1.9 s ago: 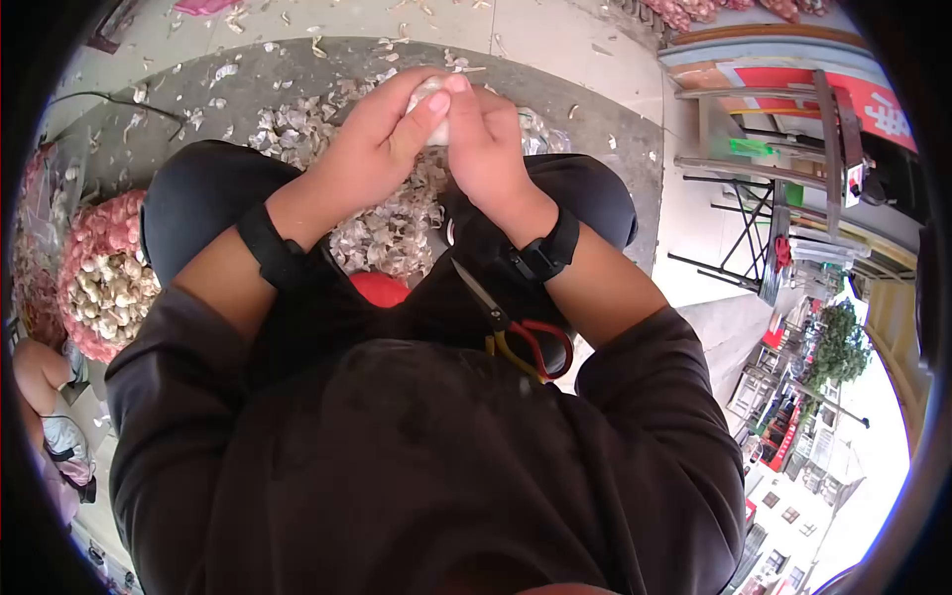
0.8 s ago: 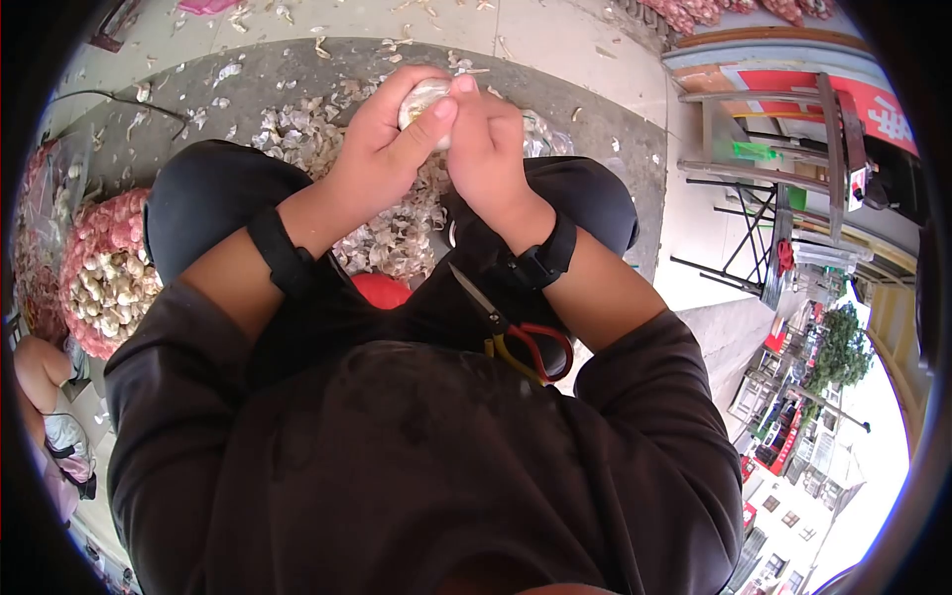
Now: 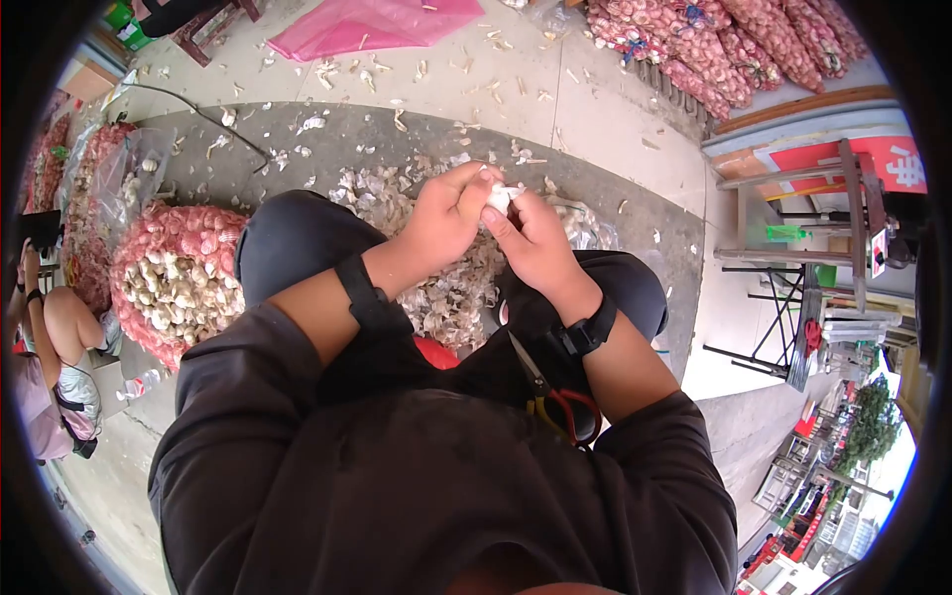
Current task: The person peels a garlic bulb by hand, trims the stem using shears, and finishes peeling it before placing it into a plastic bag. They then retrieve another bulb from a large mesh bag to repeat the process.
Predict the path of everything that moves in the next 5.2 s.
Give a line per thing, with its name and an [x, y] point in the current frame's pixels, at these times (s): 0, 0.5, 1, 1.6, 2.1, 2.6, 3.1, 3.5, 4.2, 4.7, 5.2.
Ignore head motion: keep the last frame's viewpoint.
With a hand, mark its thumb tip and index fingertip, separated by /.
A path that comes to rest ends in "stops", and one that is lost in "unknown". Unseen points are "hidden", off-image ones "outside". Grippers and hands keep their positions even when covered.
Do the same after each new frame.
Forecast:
left hand: [487, 177]/[500, 187] [495, 173]/[489, 148] [512, 210]/[503, 183] [508, 208]/[508, 180] [514, 209]/[511, 185] [508, 204]/[503, 175] [506, 220]/[507, 185] [498, 177]/[511, 179] [491, 176]/[503, 180] [501, 212]/[504, 160] [499, 220]/[514, 180]
right hand: [484, 212]/[489, 206] [488, 213]/[496, 194] [512, 190]/[502, 179] [516, 189]/[513, 169] [518, 194]/[519, 178] [513, 201]/[514, 181] [513, 206]/[515, 186] [493, 207]/[503, 172] [522, 188]/[505, 165] [513, 199]/[521, 161] [488, 207]/[497, 185]

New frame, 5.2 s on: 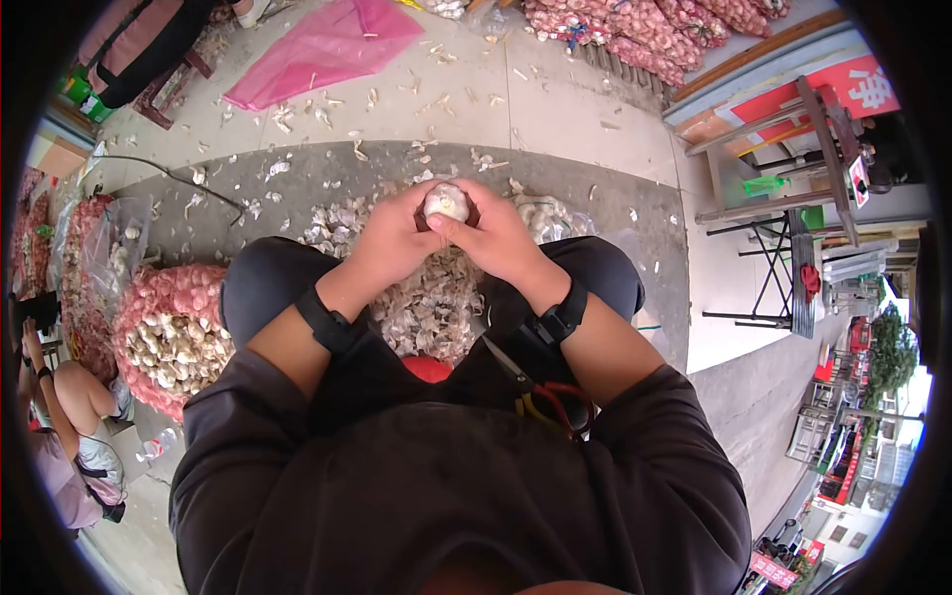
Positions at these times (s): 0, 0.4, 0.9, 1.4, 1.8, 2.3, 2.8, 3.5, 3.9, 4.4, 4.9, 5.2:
white garlic bulb: [446, 205] [445, 201] [446, 200] [447, 205] [453, 211] [438, 201] [446, 200] [465, 195] [455, 197] [463, 206] [462, 212] [598, 202]
left hand: [448, 230]/[456, 190] [449, 223]/[454, 183] [427, 199]/[434, 180] [438, 200]/[451, 197] [441, 200]/[451, 201] [417, 174]/[432, 188] [429, 186]/[433, 178] [450, 215]/[448, 188] [452, 224]/[445, 203] [445, 216]/[440, 214] [424, 202]/[434, 194] [439, 225]/[439, 201]
right hand: [433, 220]/[441, 198] [442, 209]/[443, 190] [432, 225]/[447, 205] [436, 229]/[441, 207] [437, 231]/[442, 216] [435, 219]/[427, 198] [437, 211]/[430, 189] [474, 180]/[447, 187] [469, 181]/[447, 189] [468, 187]/[450, 212] [454, 209]/[443, 202] [588, 183]/[572, 181]

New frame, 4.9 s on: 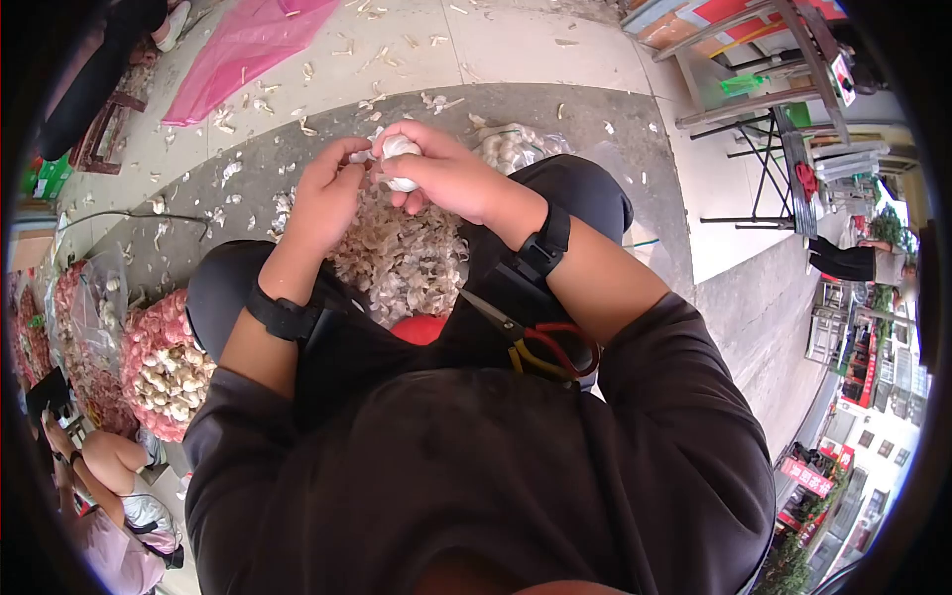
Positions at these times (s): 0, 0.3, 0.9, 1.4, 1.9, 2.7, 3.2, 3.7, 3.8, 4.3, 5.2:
white garlic bulb: [400, 161] [549, 113] [675, 242] hidden hidden hidden hidden hidden hidden hidden hidden
left hand: [359, 162]/[369, 150] [383, 181]/[379, 156] [393, 185]/[392, 162] [366, 175]/[368, 151] [263, 430]/[265, 433] [356, 432]/[360, 432] [351, 428]/[354, 426] [264, 373]/[268, 364] [270, 377]/[274, 368] [288, 402]/[289, 397] [285, 373]/[280, 373]
right hand: [384, 160]/[374, 156] [530, 93]/[511, 95] [670, 236]/[668, 226] [651, 250]/[649, 242] [630, 247]/[625, 245] [618, 249]/[609, 247] [613, 251]/[606, 248] [620, 250]/[614, 251] [620, 248]/[612, 250] [625, 224]/[623, 219] [540, 370]/[545, 337]

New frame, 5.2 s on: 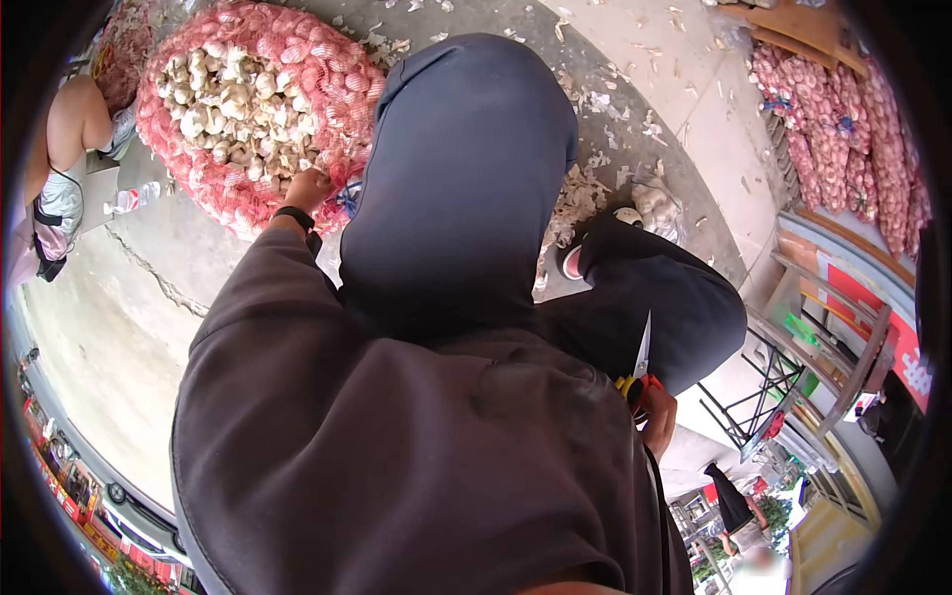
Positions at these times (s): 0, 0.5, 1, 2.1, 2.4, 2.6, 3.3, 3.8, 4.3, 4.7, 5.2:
red and yellow handled shears: [640, 379] [664, 361] [742, 301] [687, 223] [674, 223] [665, 221] [658, 226] [684, 204] [732, 214] [728, 217] [703, 198]
brownish garlic bulb with dry stem: hidden hidden [309, 135] [497, 48] [485, 49] [495, 56] [508, 73] [594, 98] [623, 68] stops
left hand: [331, 182]/[323, 178] [328, 178]/[322, 180] [284, 140]/[293, 142] [703, 150]/[700, 103] [716, 166]/[700, 104] [707, 193]/[701, 118] [679, 201]/[688, 127] [660, 103]/[651, 58] outside [303, 134]/[300, 127] [315, 184]/[310, 179]
right hand: [621, 405]/[649, 388] [642, 390]/[678, 354] [706, 333]/[746, 285] [658, 278]/[725, 211] [646, 279]/[713, 210] [638, 280]/[706, 210] [656, 246]/[689, 208] [700, 206]/[676, 201] [753, 217]/[725, 213] [754, 215]/[725, 208] [718, 190]/[695, 186]

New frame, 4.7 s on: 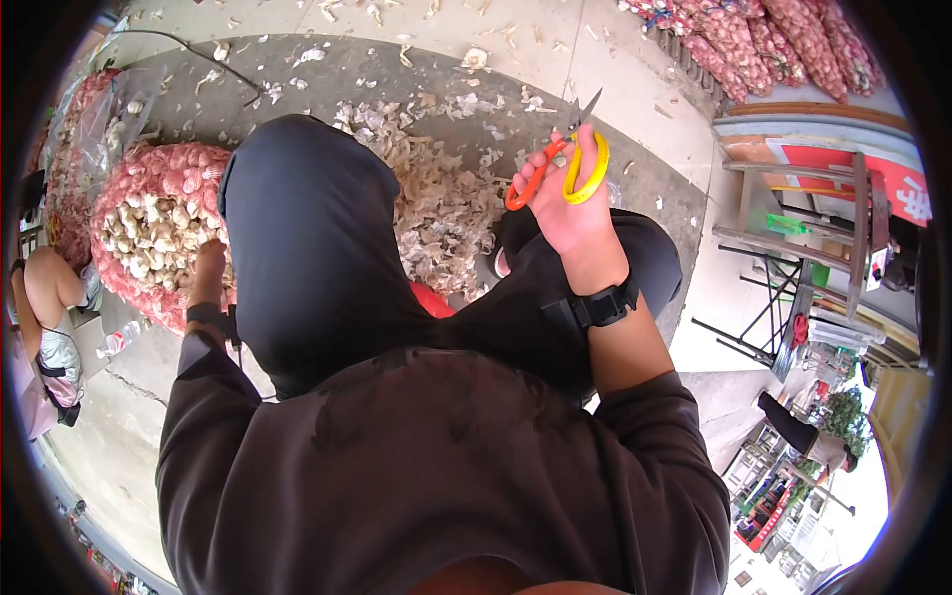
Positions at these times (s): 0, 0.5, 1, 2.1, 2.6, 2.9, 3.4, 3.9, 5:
red and yellow handled shears: [573, 146] [544, 143] [531, 140] [477, 190] [488, 176] [484, 168] [479, 168] [482, 169] [568, 353]
white garlic bulb: hidden hidden hidden [337, 87] [476, 111] [467, 103] [460, 108] [461, 114] [449, 116]
left hand: [223, 246]/[220, 240] [251, 283]/[247, 280] [257, 278]/[253, 276] [291, 56]/[342, 46] [459, 74]/[492, 80] [447, 70]/[485, 81] [443, 80]/[471, 84] [445, 81]/[476, 92] [492, 140]/[485, 99]
right hand: [587, 126]/[558, 139] [538, 126]/[523, 136] [509, 132]/[510, 130] [451, 239]/[485, 150] [470, 206]/[500, 148] [468, 197]/[489, 154] [447, 195]/[481, 151] [461, 184]/[474, 158] [573, 399]/[593, 368]

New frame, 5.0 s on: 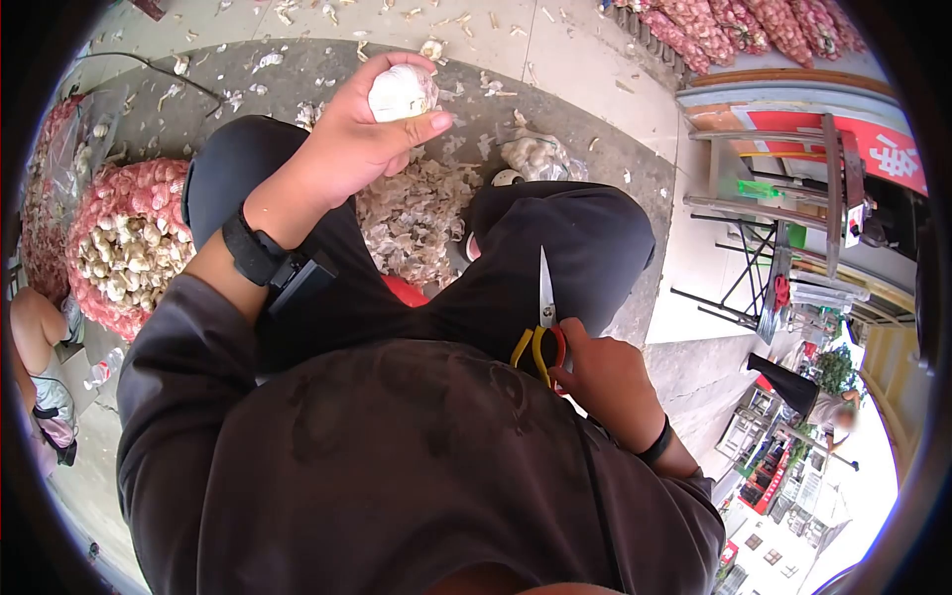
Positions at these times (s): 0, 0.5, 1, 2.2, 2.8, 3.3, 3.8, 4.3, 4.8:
red and yellow handled shears: [546, 327] [561, 339] [544, 354] stops
white garlic bulb: [402, 95] [420, 115] [432, 137] [437, 127] [426, 139] [425, 139] [430, 138] [434, 152] [404, 127]
left hand: [444, 114]/[436, 76] [458, 137]/[451, 108] [457, 153]/[470, 134] [445, 100]/[464, 99] [425, 89]/[438, 102] [447, 119]/[457, 104] [450, 176]/[449, 89] [445, 179]/[472, 84] [406, 96]/[454, 85]
right hand: [556, 371]/[572, 338] [559, 308]/[585, 296] [443, 197]/[476, 130] [463, 131]/[471, 116] [407, 148]/[438, 147] [452, 125]/[451, 141] [432, 135]/[432, 156] [444, 129]/[436, 136] [413, 159]/[437, 113]

